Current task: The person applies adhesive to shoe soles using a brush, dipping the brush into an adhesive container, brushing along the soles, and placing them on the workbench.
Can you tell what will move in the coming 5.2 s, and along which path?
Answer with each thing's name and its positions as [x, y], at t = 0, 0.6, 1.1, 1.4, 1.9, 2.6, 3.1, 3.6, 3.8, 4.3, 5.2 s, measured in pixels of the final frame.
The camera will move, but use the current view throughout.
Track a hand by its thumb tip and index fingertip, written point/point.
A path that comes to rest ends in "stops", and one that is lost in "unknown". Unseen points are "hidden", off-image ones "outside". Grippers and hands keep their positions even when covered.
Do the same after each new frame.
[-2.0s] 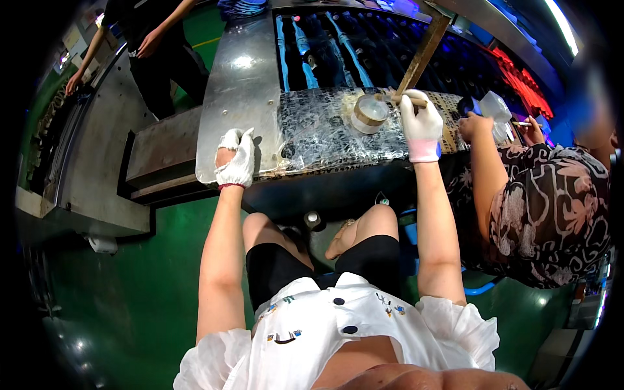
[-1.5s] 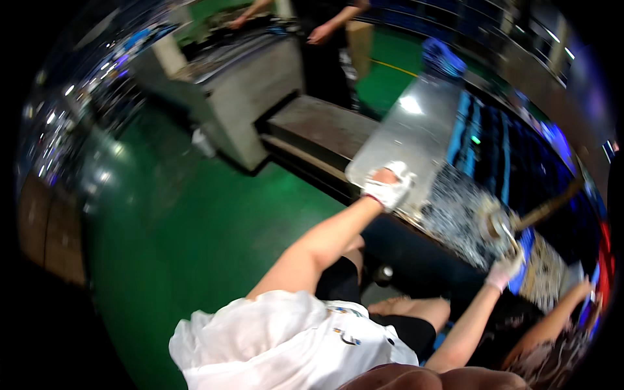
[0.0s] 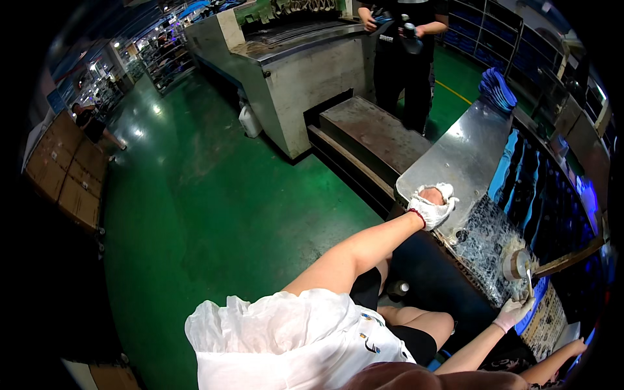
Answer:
blue shoe sole: hidden hidden hidden hidden hidden hidden [503, 128] [503, 128] [483, 162] [478, 161] [494, 158]

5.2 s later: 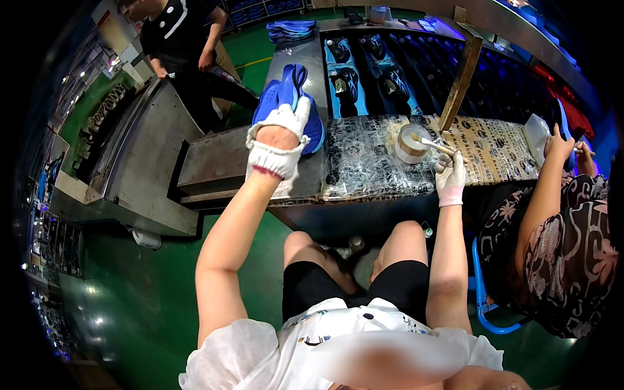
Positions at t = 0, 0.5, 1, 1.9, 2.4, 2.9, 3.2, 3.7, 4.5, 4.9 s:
wooden-handled glue brush: [436, 146] [437, 147] [436, 145] [440, 148] [439, 147] [439, 147] [437, 145] [446, 142] [400, 212] [420, 202]
blue shoe sole: [266, 102] [266, 102] [266, 102] [270, 107] [278, 111] [284, 151] [284, 153] [271, 152] [319, 140] [292, 150]
blue shoe sole: [292, 95] [301, 115] [291, 122] [310, 152] stops
left hand: [299, 131]/[306, 103] [323, 162]/[315, 153] [319, 168]/[312, 154] [273, 138]/[259, 121] [267, 147]/[268, 134] [266, 191]/[269, 178] [256, 178]/[256, 175] [268, 178]/[266, 177] [349, 211]/[322, 206] [329, 197]/[310, 199]
right hand: [458, 152]/[448, 148] [458, 152]/[447, 147] [459, 151]/[449, 146] [461, 152]/[451, 148] [460, 153]/[451, 148] [459, 153]/[450, 148] [458, 151]/[448, 147] [464, 147]/[455, 139] [378, 217]/[386, 202] [424, 211]/[423, 199]

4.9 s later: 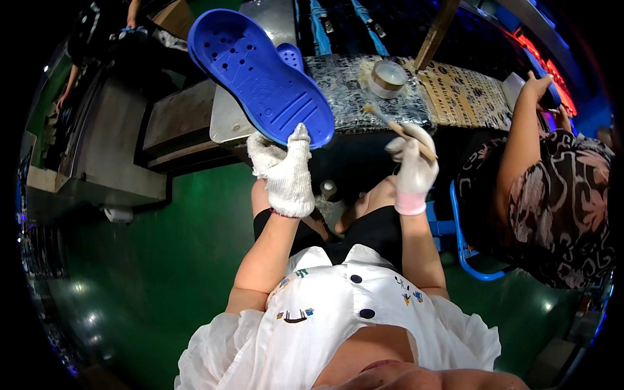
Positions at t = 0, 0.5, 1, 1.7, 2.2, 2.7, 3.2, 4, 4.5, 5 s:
wooden-handled glue brush: [400, 131] [377, 158] [386, 168] [407, 163] [387, 184] [370, 182] [382, 177] [388, 173] [389, 177] [406, 182]
blue shoe sole: [261, 80] [276, 80] [293, 86] [303, 84] [451, 110] [444, 89] stops
blue shoe sole: [290, 57] [290, 57] [290, 57] [290, 57] [290, 57] [290, 57] [284, 80] [289, 92] [288, 91] [383, 90]
left hand: [302, 124]/[282, 129] [311, 131]/[287, 137] [319, 136]/[294, 136] [319, 123]/[303, 123] [438, 127]/[433, 131] [298, 135]/[292, 124] [280, 107]/[276, 108] [329, 138]/[305, 129] [328, 135]/[300, 128] [383, 139]/[365, 126]
right hand: [405, 140]/[403, 128] [384, 162]/[385, 152] [386, 168]/[387, 161] [421, 164]/[414, 159] [378, 182]/[376, 184] [377, 177]/[373, 179] [391, 177]/[388, 174] [394, 181]/[392, 171] [397, 181]/[393, 173] [413, 183]/[410, 181]

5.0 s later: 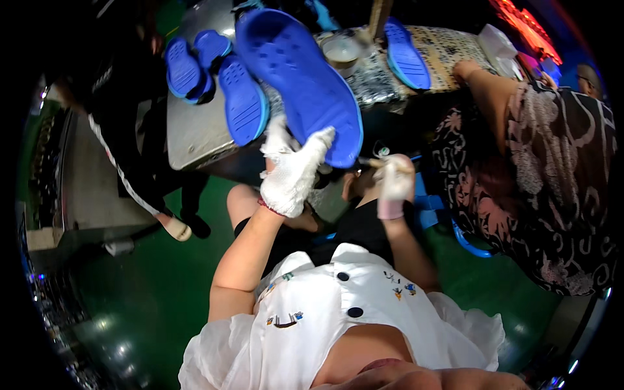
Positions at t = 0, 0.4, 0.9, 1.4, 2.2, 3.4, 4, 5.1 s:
wooden-handled glue brush: [382, 165] [375, 168] [359, 167] [357, 169] [387, 162] [358, 186] [375, 178] [363, 164]
blue shoe sole: [300, 86] [445, 47] [439, 35] [439, 35] hidden hidden hidden hidden
blue shoe sole: [242, 99] [242, 99] [242, 99] [249, 128] [236, 125] [230, 123] [338, 94] [446, 63]
left hand: [335, 131]/[315, 120] [444, 70]/[439, 77] [267, 150]/[255, 134] [231, 156]/[236, 152] [273, 137]/[265, 136] [282, 146]/[257, 136] [356, 122]/[344, 109] [184, 85]/[172, 97]
right hand: [390, 164]/[386, 163] [368, 163]/[366, 166] [365, 161]/[362, 161] [363, 163]/[360, 164] [399, 165]/[393, 158] [360, 193]/[363, 187] [373, 172]/[370, 172] [374, 162]/[369, 158]

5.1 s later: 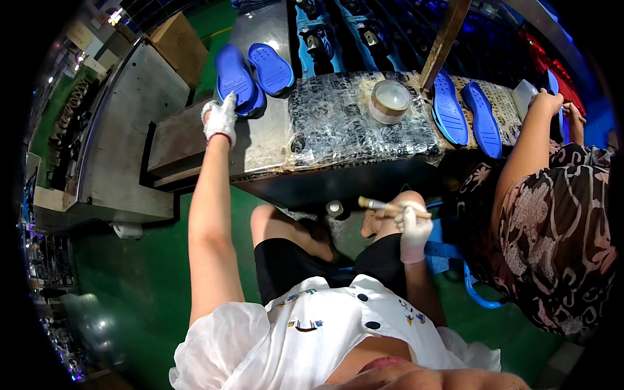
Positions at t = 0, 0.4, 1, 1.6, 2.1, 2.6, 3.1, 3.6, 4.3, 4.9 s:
wooden-handled glue brush: [393, 208] [419, 98] [416, 101] [381, 185] [385, 191] [394, 195] [380, 205] [372, 211] [366, 210] [367, 211]
blue shoe sole: [234, 77] [237, 86] [226, 89] [241, 115] [255, 121] [258, 120] [434, 151] [457, 114] stops
blue shoe sole: [253, 99] [253, 99] [253, 99] [253, 99] [253, 99] [253, 99] [253, 99] [253, 99] [250, 128] [198, 168]
left hand: [230, 95]/[215, 103] [227, 108]/[223, 111] [228, 107]/[228, 106] [299, 155]/[269, 141] [311, 168]/[282, 150] [308, 161]/[278, 145] [429, 181]/[427, 178] [380, 108]/[381, 99] [267, 152]/[264, 141] [196, 176]/[196, 174]
right hand: [403, 208]/[399, 203] [423, 95]/[423, 93] [413, 100]/[417, 96] [389, 190]/[390, 181] [388, 189]/[389, 185] [400, 193]/[398, 190] [375, 207]/[377, 207] stops

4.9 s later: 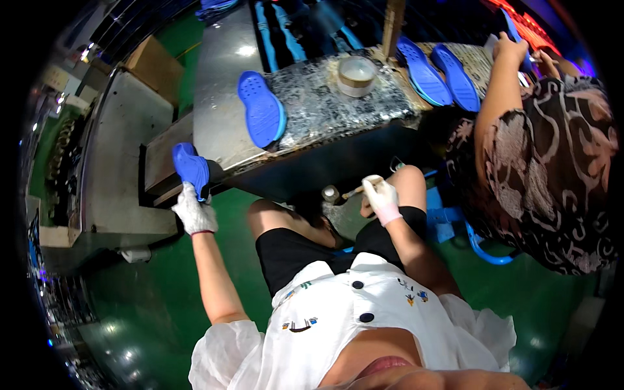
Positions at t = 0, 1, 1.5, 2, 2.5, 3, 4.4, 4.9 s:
wooden-handled glue brush: [361, 188] [358, 181] [384, 173] [373, 188] [371, 184] [368, 186] [363, 195] [353, 201]
blue shoe sole: [191, 170] [239, 152] [249, 143] [424, 116] [433, 67] stops
blue shoe sole: [261, 108] [261, 108] [261, 108] [261, 108] [261, 108] [268, 130] [236, 157] [237, 153]
left hand: [191, 178]/[191, 177] [283, 169]/[255, 162] [288, 161]/[261, 154] [422, 119]/[413, 123] [354, 114]/[348, 97] [268, 173]/[262, 167] [295, 172]/[273, 165] [297, 170]/[277, 162]
right hand: [367, 181]/[366, 182] [365, 183]/[364, 177] [394, 176]/[389, 170] [377, 184]/[376, 184] [375, 179]/[374, 180] [371, 180]/[370, 181] [371, 197]/[366, 188] [365, 197]/[357, 193]

